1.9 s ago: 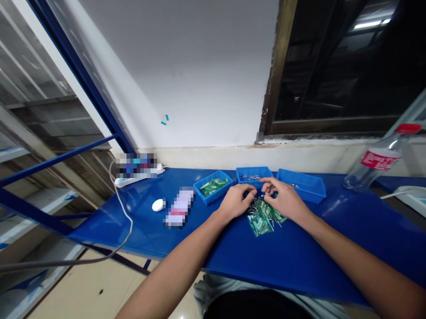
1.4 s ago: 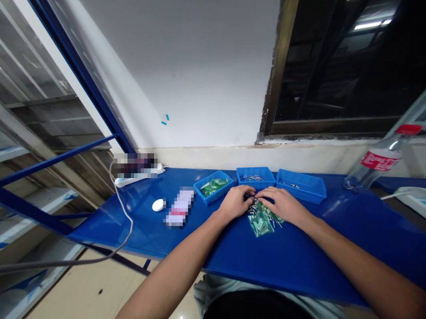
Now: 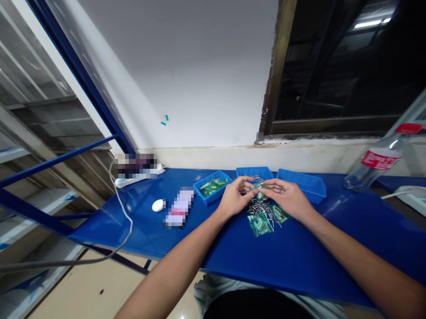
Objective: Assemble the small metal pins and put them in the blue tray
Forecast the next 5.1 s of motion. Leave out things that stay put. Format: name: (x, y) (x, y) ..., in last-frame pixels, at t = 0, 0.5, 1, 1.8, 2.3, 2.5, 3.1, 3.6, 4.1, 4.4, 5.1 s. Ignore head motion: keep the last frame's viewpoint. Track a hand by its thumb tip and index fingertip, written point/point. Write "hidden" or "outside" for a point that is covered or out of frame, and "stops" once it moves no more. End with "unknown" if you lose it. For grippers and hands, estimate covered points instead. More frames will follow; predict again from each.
small green plastic bag: (260, 193) (259, 187) (261, 191) (256, 188) (266, 185) (259, 189) (252, 186) (258, 186) (262, 184) (254, 187) (254, 187)
left hand: (259, 193)/(255, 182) (259, 196)/(252, 181) (261, 200)/(264, 187) (260, 193)/(258, 191) (261, 192)/(259, 187) (264, 197)/(262, 183) (256, 191)/(258, 181) (260, 193)/(254, 182) (258, 190)/(253, 183) (264, 196)/(260, 182) (259, 194)/(255, 182)
right hand: (261, 190)/(262, 186) (260, 194)/(262, 187) (265, 186)/(264, 177) (262, 191)/(260, 190) (265, 187)/(266, 182) (262, 197)/(256, 185) (262, 190)/(261, 180) (264, 189)/(264, 188) (264, 188)/(267, 185) (261, 195)/(258, 188) (261, 191)/(260, 189)

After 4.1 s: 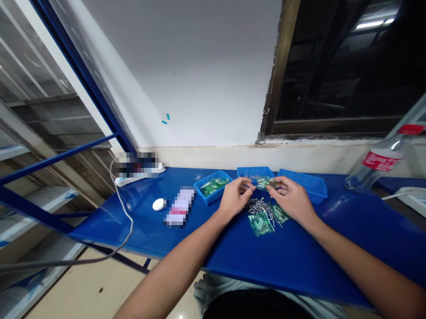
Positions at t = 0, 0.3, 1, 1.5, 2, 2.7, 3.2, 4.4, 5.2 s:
small green plastic bag: (263, 183) (255, 187) (255, 187) (254, 187) (224, 176) (220, 179) (217, 181) hidden hidden
left hand: (259, 189)/(254, 183) (264, 196)/(261, 182) (260, 194)/(256, 182) (253, 190)/(255, 186) (223, 181)/(223, 181) (240, 180)/(240, 176) (254, 191)/(257, 192) (259, 195)/(261, 189) (262, 194)/(261, 188)
right hand: (265, 188)/(268, 185) (262, 195)/(259, 187) (262, 191)/(261, 189) (263, 191)/(260, 188) (260, 195)/(257, 194) (251, 207)/(244, 205) (255, 200)/(254, 203) (263, 191)/(262, 189) (264, 194)/(261, 191)

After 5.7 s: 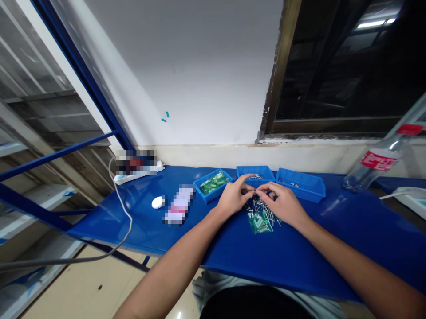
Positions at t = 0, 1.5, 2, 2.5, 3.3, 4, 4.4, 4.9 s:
left hand: (255, 194)/(255, 176) (267, 203)/(280, 201) unknown

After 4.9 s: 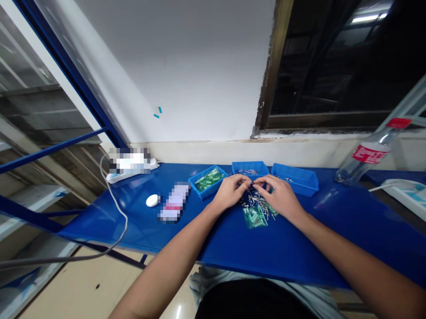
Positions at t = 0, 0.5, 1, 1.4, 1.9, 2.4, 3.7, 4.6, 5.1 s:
left hand: (251, 183)/(252, 184) (255, 184)/(256, 179) (251, 188)/(252, 172) (253, 194)/(257, 175) (254, 185)/(250, 169) (254, 184)/(254, 171) (252, 194)/(253, 191) (254, 189)/(256, 188) (253, 188)/(253, 184)

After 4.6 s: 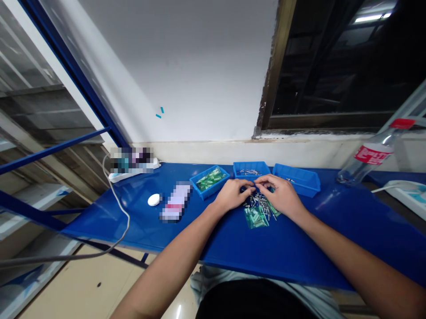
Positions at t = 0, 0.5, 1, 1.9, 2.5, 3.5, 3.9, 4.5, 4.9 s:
small metal pin: (255, 184) (253, 183) (254, 186) (252, 186) (266, 175) hidden hidden hidden hidden
left hand: (255, 189)/(257, 188) (254, 188)/(254, 184) (251, 192)/(252, 188) (250, 190)/(253, 187) (255, 191)/(255, 185) (251, 194)/(254, 192) (248, 195)/(253, 192) (247, 194)/(252, 191) (250, 190)/(255, 186)
right hand: (259, 185)/(256, 185) (256, 187)/(256, 185) (255, 189)/(256, 187) (256, 188)/(255, 187) (270, 179)/(265, 176) (259, 190)/(257, 191) (257, 190)/(256, 193) (256, 192)/(255, 193) (257, 190)/(254, 189)

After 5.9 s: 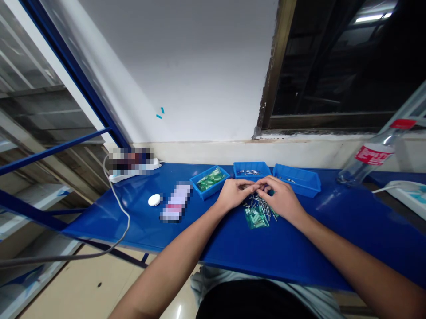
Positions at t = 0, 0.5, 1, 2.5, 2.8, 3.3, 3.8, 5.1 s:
small metal pin: (257, 185) (254, 186) (256, 184) (254, 185) (255, 185) (272, 169) hidden hidden
left hand: (258, 189)/(257, 187) (253, 193)/(256, 183) (255, 189)/(253, 177) (255, 188)/(256, 187) (252, 191)/(254, 185) (256, 193)/(256, 186) (256, 196)/(258, 189) (249, 193)/(251, 191)
right hand: (259, 189)/(256, 188) (256, 189)/(256, 187) (259, 189)/(256, 183) (259, 188)/(256, 187) (257, 188)/(257, 186) (275, 175)/(271, 172) (274, 174)/(271, 173) (256, 192)/(253, 190)

